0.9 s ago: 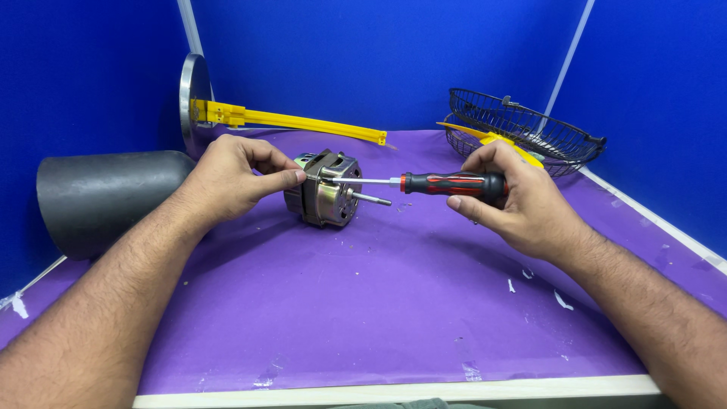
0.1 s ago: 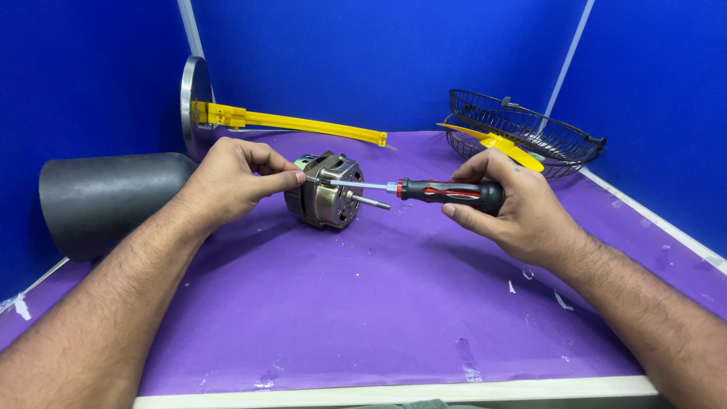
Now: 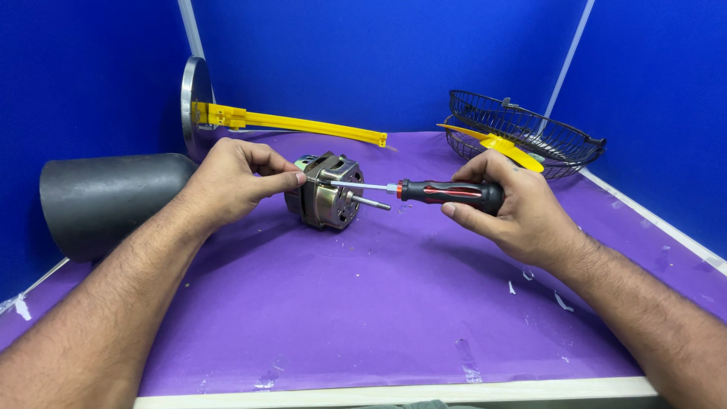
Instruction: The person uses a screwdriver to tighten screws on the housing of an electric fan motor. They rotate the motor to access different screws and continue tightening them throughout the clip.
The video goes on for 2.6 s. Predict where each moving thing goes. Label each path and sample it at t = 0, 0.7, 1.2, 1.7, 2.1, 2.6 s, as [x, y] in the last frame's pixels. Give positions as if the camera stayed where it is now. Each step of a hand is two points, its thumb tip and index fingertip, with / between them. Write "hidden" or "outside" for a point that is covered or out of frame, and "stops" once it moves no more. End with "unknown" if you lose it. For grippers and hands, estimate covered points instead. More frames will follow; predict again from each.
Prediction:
right hand: [449, 210]/[462, 184] [446, 217]/[457, 176] [441, 220]/[433, 182] [449, 198]/[434, 195] [453, 184]/[444, 213] [443, 220]/[448, 189]

